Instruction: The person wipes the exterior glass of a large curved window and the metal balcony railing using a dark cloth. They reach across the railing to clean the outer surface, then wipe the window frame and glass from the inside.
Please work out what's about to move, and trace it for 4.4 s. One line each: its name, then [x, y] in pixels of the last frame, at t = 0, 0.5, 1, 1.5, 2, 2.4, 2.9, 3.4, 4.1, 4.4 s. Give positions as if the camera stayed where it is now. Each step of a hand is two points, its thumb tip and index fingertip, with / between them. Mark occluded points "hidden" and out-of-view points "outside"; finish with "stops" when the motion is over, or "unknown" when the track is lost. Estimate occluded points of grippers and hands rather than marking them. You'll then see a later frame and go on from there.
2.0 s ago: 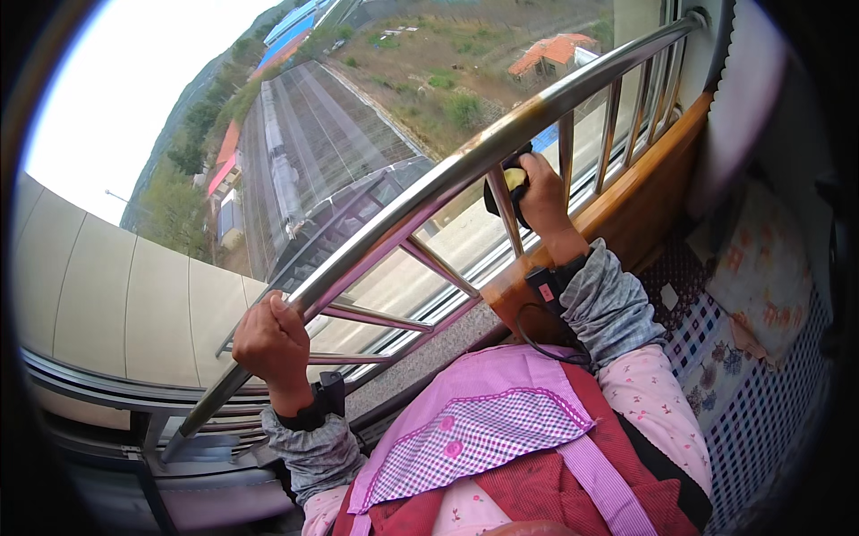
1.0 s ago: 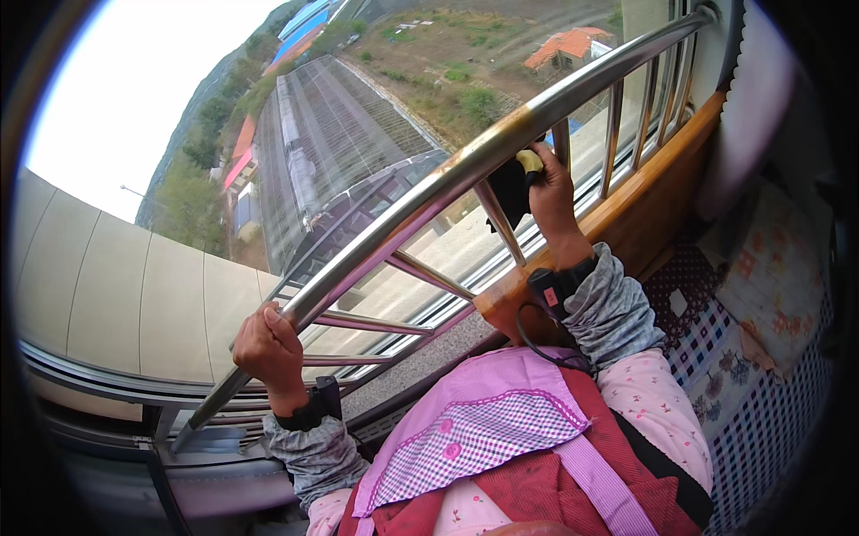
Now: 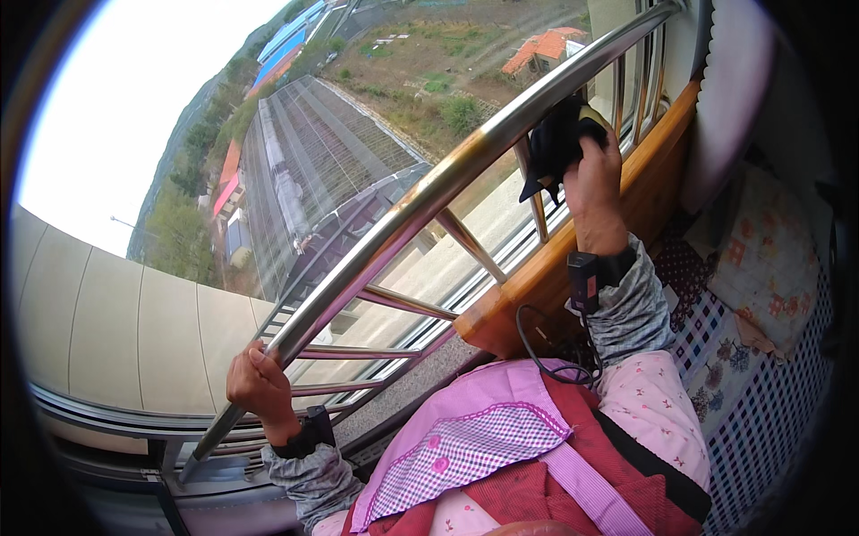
dark cloth with yellow patches: [558, 141] [544, 175] [548, 154] [577, 170] [413, 357] [353, 373] [392, 319] [352, 325] [344, 314] [401, 320]
left hand: [252, 348]/[259, 343] [251, 350]/[259, 346] [250, 347]/[256, 344] [258, 346]/[262, 343] [396, 357]/[433, 329] [323, 382]/[336, 357] [379, 315]/[392, 308] [320, 325]/[338, 313] [322, 324]/[332, 301] [387, 321]/[393, 311]
right hand: [577, 129]/[582, 110] [536, 160]/[541, 146] [536, 159]/[547, 137] [591, 167]/[591, 137] [450, 376]/[400, 364] [436, 121]/[417, 110] [443, 78]/[436, 71] [451, 76]/[442, 71] stops

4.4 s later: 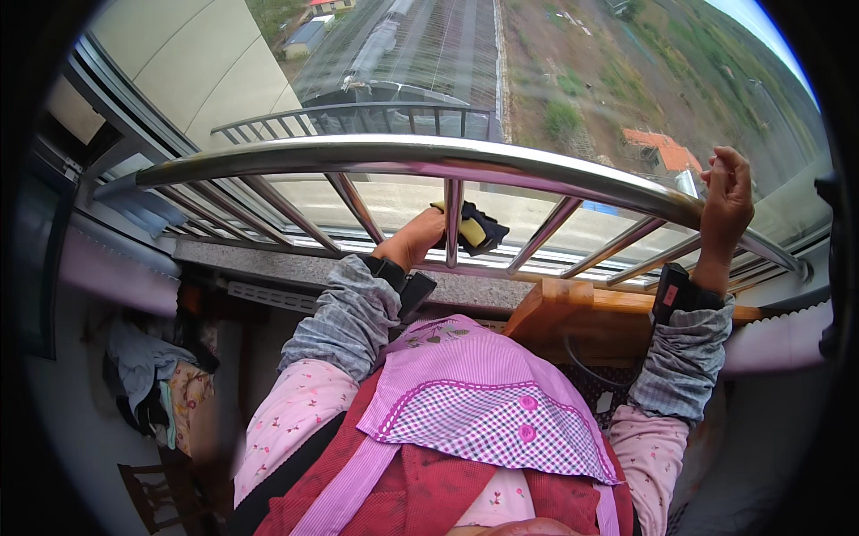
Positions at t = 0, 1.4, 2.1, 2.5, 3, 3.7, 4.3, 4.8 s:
dark cloth with yellow patches: [471, 228] [437, 187] [355, 243] [380, 177] [390, 214] [368, 224] [346, 144] [302, 235]
left hand: [461, 217]/[471, 215] [429, 175]/[423, 164] [340, 235]/[361, 227] [357, 163]/[373, 159] [382, 196]/[389, 196] [363, 210]/[362, 210] [356, 155]/[341, 146] [286, 230]/[294, 212]
right hand: [717, 159]/[716, 148] [721, 160]/[719, 150] [724, 162]/[721, 151] [726, 164]/[723, 153] [726, 166]/[723, 154] [722, 162]/[719, 149] [709, 150]/[705, 134] [647, 132]/[641, 122]

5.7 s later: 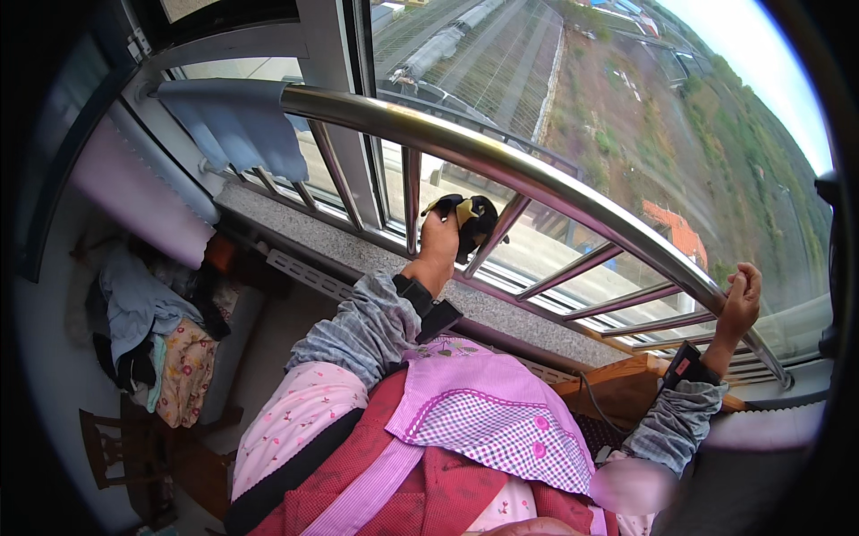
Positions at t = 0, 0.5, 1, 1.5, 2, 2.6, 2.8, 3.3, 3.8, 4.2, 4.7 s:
dark cloth with yellow patches: [467, 220] [471, 188] [440, 239] [532, 223] [498, 257] [512, 223] [486, 217] [383, 212] [387, 155] [408, 196] [385, 146]
left hand: [456, 204]/[462, 199] [467, 177]/[453, 169] [433, 230]/[433, 231] [510, 189]/[525, 199] [497, 262]/[510, 253] [478, 190]/[493, 207] [455, 209]/[470, 205] [361, 198]/[378, 191] [397, 136]/[394, 128] [418, 184]/[416, 182] [401, 128]/[382, 120]

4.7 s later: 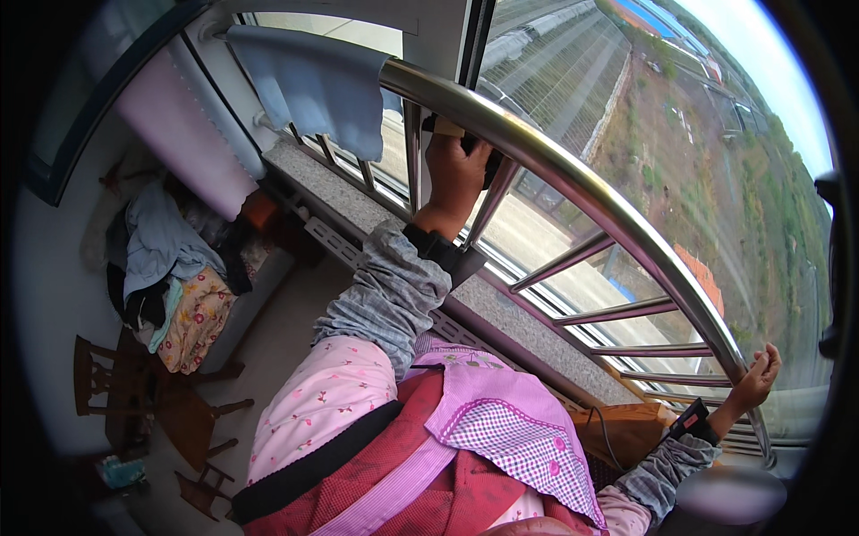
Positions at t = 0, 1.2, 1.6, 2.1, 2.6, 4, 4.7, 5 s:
dark cloth with yellow patches: [468, 145] [464, 151] [448, 211] [455, 180] [468, 246] [487, 213] [473, 202] [492, 172]
left hand: [488, 131]/[470, 117] [474, 156]/[469, 141] [455, 217]/[453, 212] [462, 173]/[459, 170] [448, 224]/[464, 217] [477, 209]/[486, 200] [467, 196]/[470, 197] [529, 200]/[522, 169]

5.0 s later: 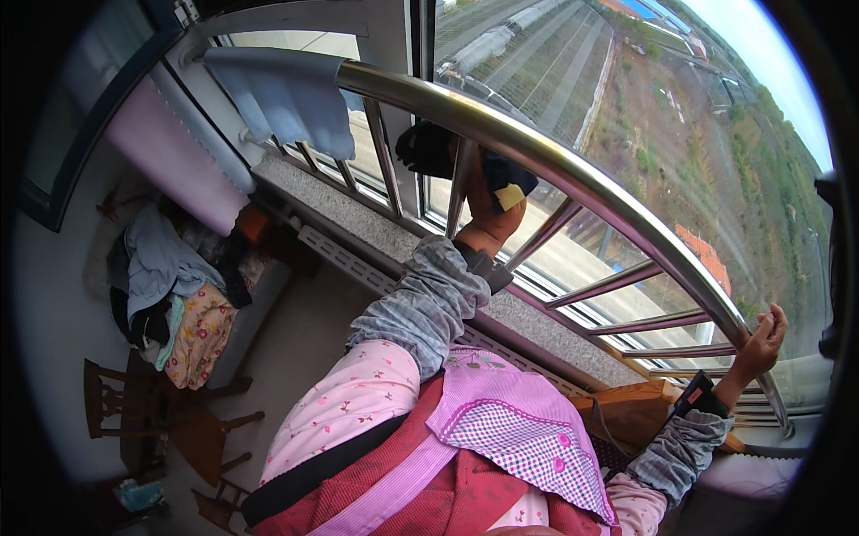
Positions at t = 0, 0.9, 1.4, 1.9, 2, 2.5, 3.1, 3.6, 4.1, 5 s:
dark cloth with yellow patches: [464, 161] [499, 190] [511, 146] [481, 257] [463, 269] [449, 146] [444, 163] [441, 195] [468, 231] [452, 225]
left hand: [505, 184]/[494, 154] [519, 227]/[534, 203] [533, 185]/[537, 158] [475, 244]/[486, 231] [450, 238]/[463, 232] [455, 150]/[434, 120] [446, 170]/[429, 134] [449, 192]/[439, 176] [470, 227]/[474, 234] [419, 195]/[433, 200]

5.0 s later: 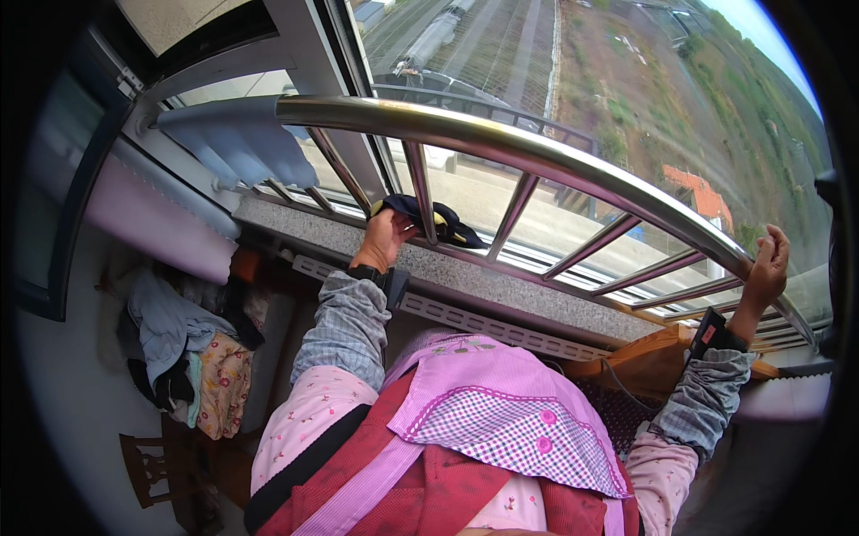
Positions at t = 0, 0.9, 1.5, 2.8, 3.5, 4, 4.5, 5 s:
dark cloth with yellow patches: [432, 221] [475, 315] [581, 223] [557, 220] [535, 236] [504, 187] [490, 192] [470, 211]
left hand: [393, 201]/[409, 202] [470, 321]/[477, 297] [406, 96]/[399, 81] [383, 69]/[365, 84] [390, 67]/[362, 87] [395, 68]/[363, 88] [392, 68]/[361, 87] [394, 68]/[368, 85]
right hand: [769, 239]/[768, 227] [504, 326]/[504, 276] [581, 257]/[606, 233] [551, 219]/[563, 201] [536, 248]/[542, 230] [483, 206]/[490, 177] [470, 201]/[492, 172] [451, 214]/[444, 194]

